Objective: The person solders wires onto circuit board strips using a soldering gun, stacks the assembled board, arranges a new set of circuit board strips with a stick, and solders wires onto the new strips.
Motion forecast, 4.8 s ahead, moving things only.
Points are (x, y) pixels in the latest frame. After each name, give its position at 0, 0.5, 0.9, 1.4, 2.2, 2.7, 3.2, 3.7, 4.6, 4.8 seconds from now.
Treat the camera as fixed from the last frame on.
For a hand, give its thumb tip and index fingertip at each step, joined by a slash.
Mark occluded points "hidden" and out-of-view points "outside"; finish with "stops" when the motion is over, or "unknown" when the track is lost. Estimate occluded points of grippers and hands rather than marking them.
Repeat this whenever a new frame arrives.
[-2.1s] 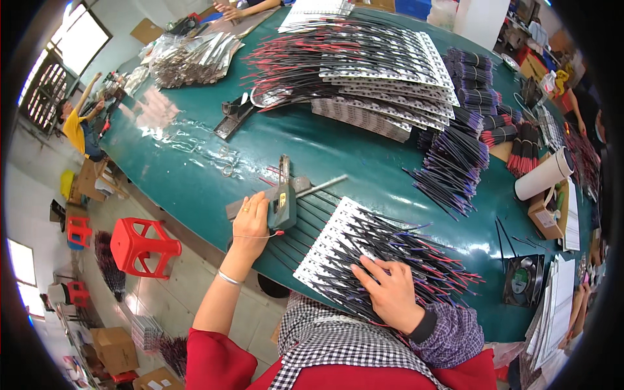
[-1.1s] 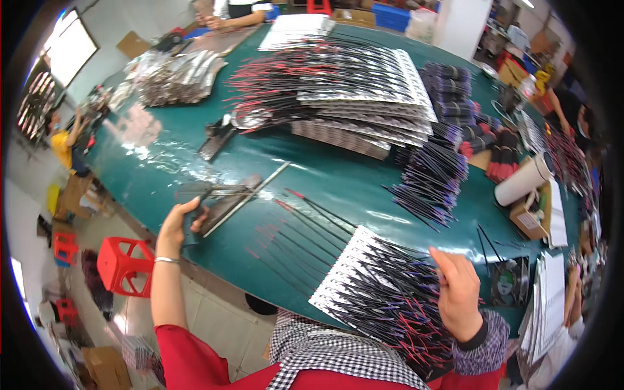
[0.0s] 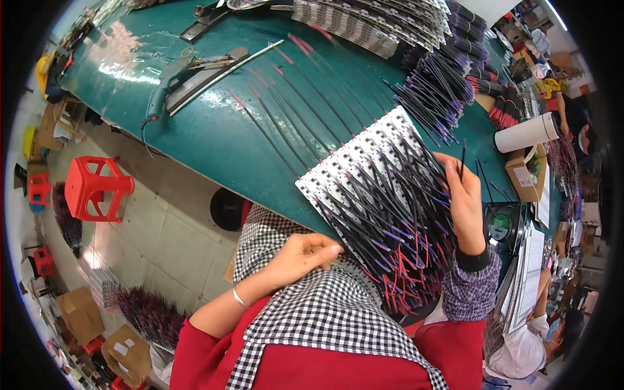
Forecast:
teal soldering gun: (173, 75) (173, 75) (173, 75) (173, 75) (173, 75) (183, 75) (99, 113) (107, 199) (117, 216) (120, 214)
white circuit board panel with wires: (380, 195) (390, 200) (365, 180) (95, 123) (127, 65) (121, 87) stops
white circuit board panel with wires: outside outside outside outside outside (338, 131) (315, 148) stops
flat grey metal bar: (203, 79) (203, 79) (203, 79) (203, 79) (203, 79) (203, 79) (203, 79) (214, 85) hidden hidden
few loose black wires: (463, 161) (485, 183) (482, 171) (445, 90) (461, 5) (451, 219) (432, 166) hidden hidden hidden
left hand: (338, 249)/(340, 250) (357, 253)/(346, 244) (331, 236)/(324, 208) (55, 147)/(58, 138) (125, 65)/(129, 58) (179, 97)/(162, 92) (120, 128)/(118, 131) (125, 195)/(129, 198) (133, 205)/(137, 211) (138, 209)/(141, 212)
right hand: (448, 159)/(433, 156) (470, 182)/(453, 179) (461, 165)/(441, 161) (429, 83)/(414, 84) outside (437, 205)/(432, 189) (420, 169)/(431, 169) (242, 72)/(235, 62) (241, 35)/(219, 37) (272, 46)/(246, 42)

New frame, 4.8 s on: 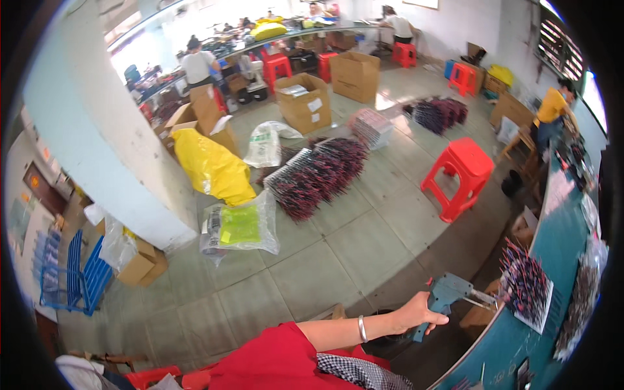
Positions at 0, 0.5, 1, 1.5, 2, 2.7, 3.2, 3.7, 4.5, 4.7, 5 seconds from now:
teal soldering gun: (450, 290) (452, 323) (466, 384) (473, 373) outside outside outside outside outside outside outside
left hand: (444, 318)/(440, 313) (432, 351)/(442, 339) outside outside/(454, 386) outside outside outside unknown

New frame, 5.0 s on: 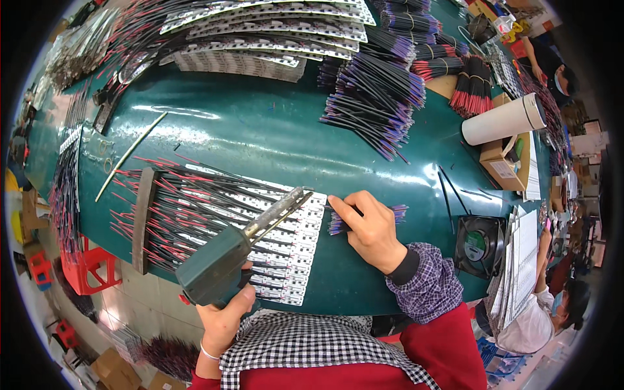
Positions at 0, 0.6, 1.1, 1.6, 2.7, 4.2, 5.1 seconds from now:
teal soldering gun: (222, 257) (252, 262) (225, 255) (232, 267) (270, 265) (250, 282) (270, 276)
bunch of black wires with purple tips: (366, 218) (367, 214) (421, 186) (368, 220) (369, 214) (376, 229) (367, 228)
left hand: (248, 292)/(229, 255) (267, 285)/(259, 268) (256, 279)/(242, 253) (257, 292)/(244, 267) (280, 283)/(275, 272) (269, 295)/(261, 285) (280, 294)/(274, 283)
right hand: (348, 216)/(334, 200) (346, 215)/(336, 198) (379, 193)/(381, 194) (345, 216)/(336, 195) (342, 217)/(335, 203) (348, 228)/(339, 207) (337, 226)/(332, 213)

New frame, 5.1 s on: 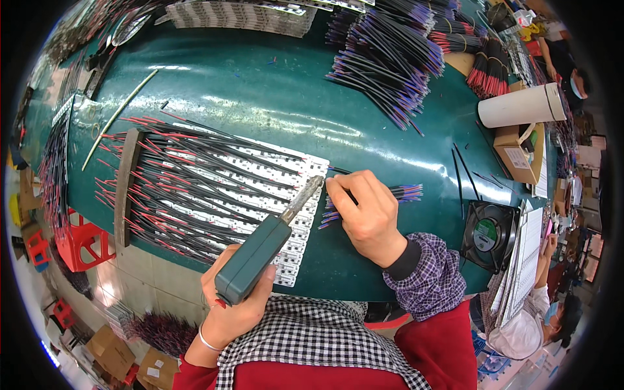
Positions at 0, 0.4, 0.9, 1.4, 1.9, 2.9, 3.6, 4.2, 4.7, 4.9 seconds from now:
teal soldering gun: (259, 252) (253, 257) (259, 255) (260, 252) (228, 263) (259, 261) (258, 264) (257, 270) (236, 272) (243, 271)
bunch of black wires with purple tips: (372, 203) (372, 203) (370, 204) (372, 206) (376, 226) (368, 216) (367, 213) (368, 215) (366, 229) (366, 228)
left hand: (270, 273)/(263, 259) (265, 275)/(260, 266) (267, 275)/(261, 264) (265, 272)/(258, 264) (250, 278)/(244, 269) (265, 282)/(259, 271) (262, 283)/(256, 270) (262, 291)/(256, 279) (253, 289)/(245, 275) (256, 291)/(250, 279)
right hand: (338, 199)/(334, 182) (338, 198)/(334, 183) (338, 202)/(333, 186) (336, 204)/(331, 184) (343, 221)/(333, 195) (334, 212)/(330, 197) (336, 212)/(332, 199) (334, 212)/(330, 200) (336, 223)/(325, 196) (337, 225)/(328, 204)

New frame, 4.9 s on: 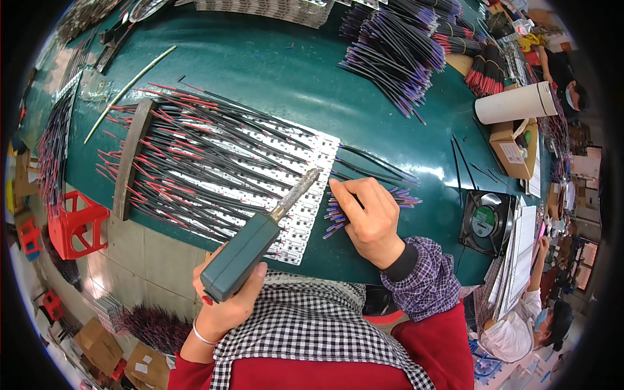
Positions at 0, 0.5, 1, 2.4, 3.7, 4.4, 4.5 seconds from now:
teal soldering gun: (248, 249) (258, 251) (262, 250) (239, 258) (257, 260) stops
left hand: (260, 269)/(255, 257) (264, 271)/(260, 258) (265, 269)/(260, 259) (255, 278)/(250, 267) (261, 280)/(256, 269) (257, 284)/(253, 273) (258, 284)/(254, 272)
right hand: (344, 205)/(336, 181) (338, 205)/(334, 187) (337, 204)/(333, 186) (336, 203)/(333, 188) (335, 216)/(332, 199) stops

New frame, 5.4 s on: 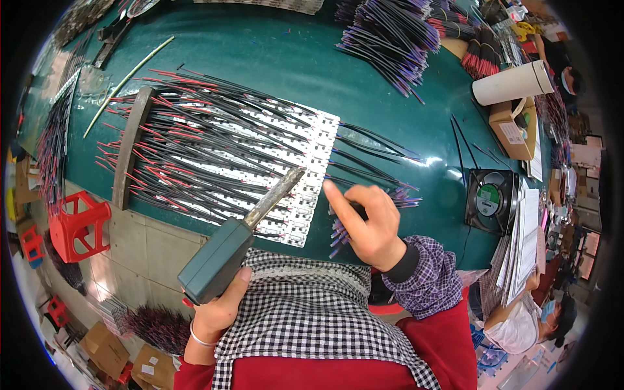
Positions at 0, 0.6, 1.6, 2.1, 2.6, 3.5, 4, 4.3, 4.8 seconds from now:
teal soldering gun: (223, 253) (249, 259) (248, 264) (253, 258) (233, 264) (247, 266) (250, 268) (239, 273) (249, 271)
bunch of black wires with purple tips: (373, 213) (368, 210) (366, 210) (365, 211) (368, 218) (361, 224) stops
left hand: (245, 272)/(238, 256) (256, 276)/(251, 263) (254, 282)/(250, 270) (255, 277)/(250, 267) (247, 281)/(241, 268) (254, 285)/(249, 271) (252, 284)/(248, 271) (248, 289)/(243, 278) (251, 285)/(247, 273)
right hand: (343, 211)/(332, 186) (336, 209)/(330, 191) (335, 211)/(329, 193) (331, 209)/(328, 194) (336, 216)/(327, 197) (342, 224)/(326, 202) (331, 218)/(327, 202) (330, 220)/(325, 203) (332, 224)/(326, 205)

